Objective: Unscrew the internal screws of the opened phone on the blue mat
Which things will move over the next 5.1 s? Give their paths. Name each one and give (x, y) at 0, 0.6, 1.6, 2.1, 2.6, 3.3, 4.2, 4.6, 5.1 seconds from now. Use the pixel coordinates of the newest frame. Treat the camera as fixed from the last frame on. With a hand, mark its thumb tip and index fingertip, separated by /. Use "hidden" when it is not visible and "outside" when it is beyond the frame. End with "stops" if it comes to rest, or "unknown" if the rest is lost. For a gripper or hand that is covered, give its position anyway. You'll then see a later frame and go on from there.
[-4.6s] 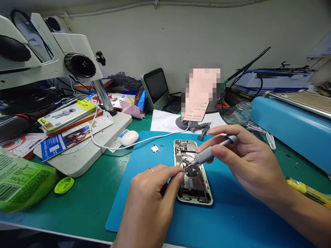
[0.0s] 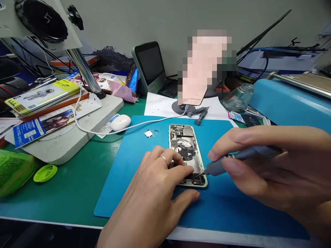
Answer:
grey precision screwdriver: (235, 160) (213, 166) (208, 170) (209, 173) (208, 173) (207, 172) (205, 177) (217, 174) (218, 174)
left hand: (192, 186)/(197, 177) (189, 180)/(196, 185) (190, 180)/(194, 184) (191, 179)/(193, 182) (191, 180)/(195, 181) (191, 181)/(195, 183) (199, 180)/(196, 185) (194, 176)/(202, 182) (196, 176)/(199, 187)
right hand: (218, 152)/(227, 144) (204, 163)/(198, 173) (204, 167)/(198, 166) (211, 165)/(196, 168) unknown

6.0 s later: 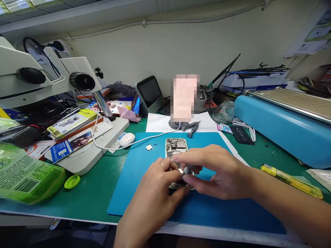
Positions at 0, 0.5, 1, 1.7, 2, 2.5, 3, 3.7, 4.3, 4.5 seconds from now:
left hand: (187, 184)/(193, 186) (186, 181)/(190, 190) (186, 181)/(188, 193) (187, 181)/(190, 193) (183, 185)/(186, 194) (181, 183)/(182, 195) (181, 182)/(184, 193) (169, 184)/(172, 169) (171, 184)/(173, 172) (170, 183)/(174, 172)
right hand: (187, 174)/(174, 165) (190, 169)/(175, 159) (190, 169)/(177, 164) (190, 169)/(177, 159) (191, 170)/(178, 159) (192, 172)/(178, 159) (191, 174)/(177, 161) (191, 171)/(181, 153) (192, 173)/(183, 158) (190, 175)/(182, 158)

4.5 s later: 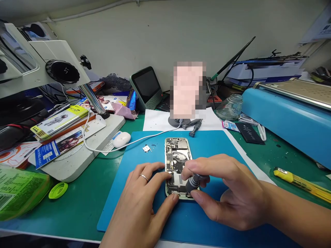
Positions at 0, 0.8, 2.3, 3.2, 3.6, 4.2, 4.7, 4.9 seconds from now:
left hand: (170, 190)/(175, 178) (170, 192)/(170, 165) (172, 192)/(174, 170) (172, 192)/(174, 170) (172, 192)/(175, 171) (169, 190)/(174, 171) (164, 185)/(174, 171) (168, 187)/(175, 171)
right hand: (195, 187)/(187, 171) (198, 184)/(186, 172) (195, 188)/(186, 177) (193, 190)/(188, 179) (195, 188)/(188, 180) (191, 193)/(186, 180) (193, 188)/(184, 180) (193, 190)/(185, 181)

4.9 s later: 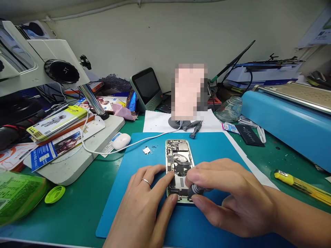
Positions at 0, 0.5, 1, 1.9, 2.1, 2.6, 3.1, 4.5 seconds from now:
grey precision screwdriver: (195, 189) (197, 190) (197, 190) (197, 189) (197, 189) (196, 190) (195, 187) (193, 181)
left hand: (169, 191)/(175, 174) (169, 192)/(176, 174) (170, 192)/(175, 173) (170, 191)/(176, 174) (170, 191)/(176, 174) (170, 192)/(176, 174) (171, 196)/(176, 175) (172, 197)/(176, 175)
right hand: (196, 195)/(189, 186) (198, 194)/(192, 187) (199, 193)/(197, 190) (197, 195)/(191, 187) (196, 195)/(190, 185) (197, 197)/(192, 185) (197, 191)/(188, 183) (197, 185)/(184, 174)

